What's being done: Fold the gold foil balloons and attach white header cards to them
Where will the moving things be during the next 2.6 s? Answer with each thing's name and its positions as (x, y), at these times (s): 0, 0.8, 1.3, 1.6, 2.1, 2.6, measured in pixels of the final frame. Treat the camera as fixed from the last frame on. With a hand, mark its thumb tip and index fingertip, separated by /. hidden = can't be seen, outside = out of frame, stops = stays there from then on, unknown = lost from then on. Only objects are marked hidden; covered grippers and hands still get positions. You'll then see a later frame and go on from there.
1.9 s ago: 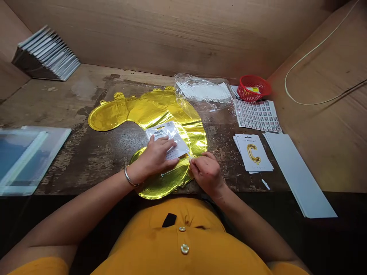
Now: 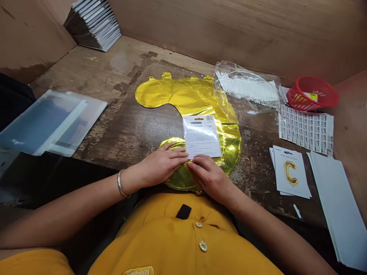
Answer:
left hand: (179, 165)/(190, 160) (184, 165)/(190, 161) (186, 162)/(187, 166) (197, 166)/(196, 162) (197, 164)/(196, 166) (186, 149)/(187, 135)
right hand: (194, 170)/(186, 167) (189, 164)/(188, 167) (275, 227)/(273, 230) unknown

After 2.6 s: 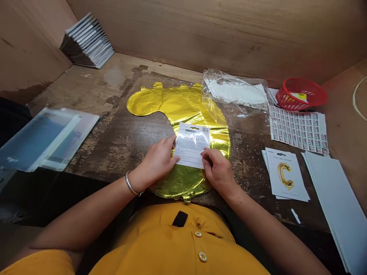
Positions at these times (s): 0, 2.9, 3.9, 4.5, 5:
gold foil letter balloon: (196, 115) (205, 132) hidden (201, 133) (201, 140)
clear plastic sleeve: hidden (114, 107) (122, 137) (118, 139) (118, 139)
left hand: (177, 156)/(177, 142) (119, 110)/(120, 105) (125, 150)/(127, 131) (177, 191)/(186, 174) (178, 184)/(189, 169)
right hand: (205, 158)/(201, 159) (214, 151)/(214, 155) unknown

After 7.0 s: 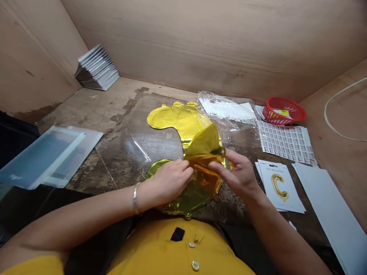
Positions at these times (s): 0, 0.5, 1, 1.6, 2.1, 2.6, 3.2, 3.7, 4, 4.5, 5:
gold foil letter balloon: (202, 147) (222, 103) (212, 155) (201, 215) (200, 165) (202, 169) (200, 165) (198, 160) (198, 163) stops
left hand: (189, 182)/(186, 181) (194, 172)/(195, 167) unknown
right hand: (210, 164)/(209, 158) (233, 94)/(231, 94) unknown

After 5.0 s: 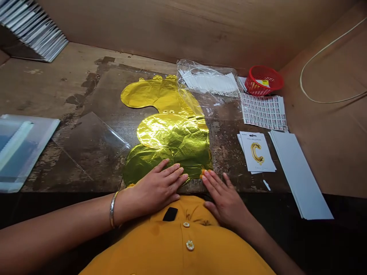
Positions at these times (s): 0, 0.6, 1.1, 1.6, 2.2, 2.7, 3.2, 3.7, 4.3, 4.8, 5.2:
gold foil letter balloon: (181, 142) (180, 138) (181, 138) (176, 131) (169, 137) (167, 148) (164, 134) (165, 134) (164, 130) (165, 132) (174, 130)
left hand: (181, 195)/(187, 178) (165, 161)/(165, 157) (154, 128)/(146, 121) (154, 117)/(150, 120) (172, 173)/(175, 175) (166, 186)/(175, 174) (149, 155)/(140, 127) (165, 144)/(167, 131) (154, 134)/(152, 117) (160, 145)/(161, 129) (163, 145)/(166, 131)
right hand: (209, 200)/(207, 178) (183, 162)/(173, 148) (184, 163)/(173, 149) (184, 163)/(175, 147) (217, 163)/(217, 143) (193, 160)/(183, 159) (184, 137)/(187, 144) (184, 136)/(187, 141) (166, 151)/(165, 131) (173, 151)/(168, 130) (190, 149)/(181, 141)

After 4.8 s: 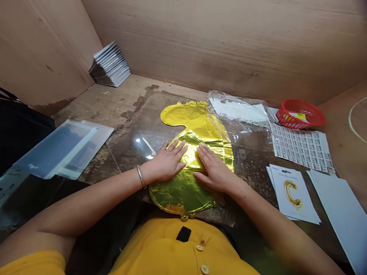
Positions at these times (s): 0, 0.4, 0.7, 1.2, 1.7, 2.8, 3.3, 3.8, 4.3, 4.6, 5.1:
gold foil letter balloon: (192, 151) (203, 153) (204, 168) (201, 170) (200, 163) (201, 162) (204, 186) (206, 185) (205, 177) (205, 175) (205, 172)
left hand: (185, 163)/(188, 148) (191, 164)/(195, 152) (191, 185)/(191, 188) (186, 179)/(186, 180) (188, 170)/(191, 169) (195, 179)/(191, 180) (188, 184)/(200, 184) (194, 190)/(199, 187) (193, 177)/(188, 181) (193, 178)/(199, 173) (195, 183)/(200, 177)
right hand: (197, 172)/(195, 150) (216, 174)/(207, 164) (212, 196)/(201, 182) (213, 184)/(208, 181) (209, 169)/(213, 176) (206, 177)/(201, 167) (223, 193)/(208, 184) (220, 196)/(209, 186) (220, 184)/(219, 193) (217, 182)/(218, 187) (216, 184)/(208, 174)

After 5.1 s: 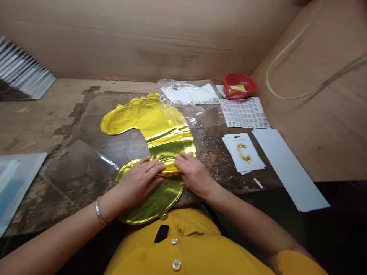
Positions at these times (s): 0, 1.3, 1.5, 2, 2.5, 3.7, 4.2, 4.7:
gold foil letter balloon: (169, 163) (291, 158) (300, 160) (260, 145) (165, 160) hidden hidden hidden
clear plastic sleeve: (77, 172) (77, 172) (77, 172) (77, 172) (77, 172) (77, 172) (77, 172) (88, 163)
folded white header card with gold C: (244, 152) (253, 152) (254, 152) (163, 151) (156, 157) (165, 159) (138, 174) (174, 163)
right hand: (182, 170)/(173, 164) (286, 164)/(281, 164) (293, 165)/(287, 166) (259, 155)/(255, 157) (171, 163)/(170, 166) (177, 167)/(170, 158) (167, 175)/(165, 155) (180, 163)/(181, 155)

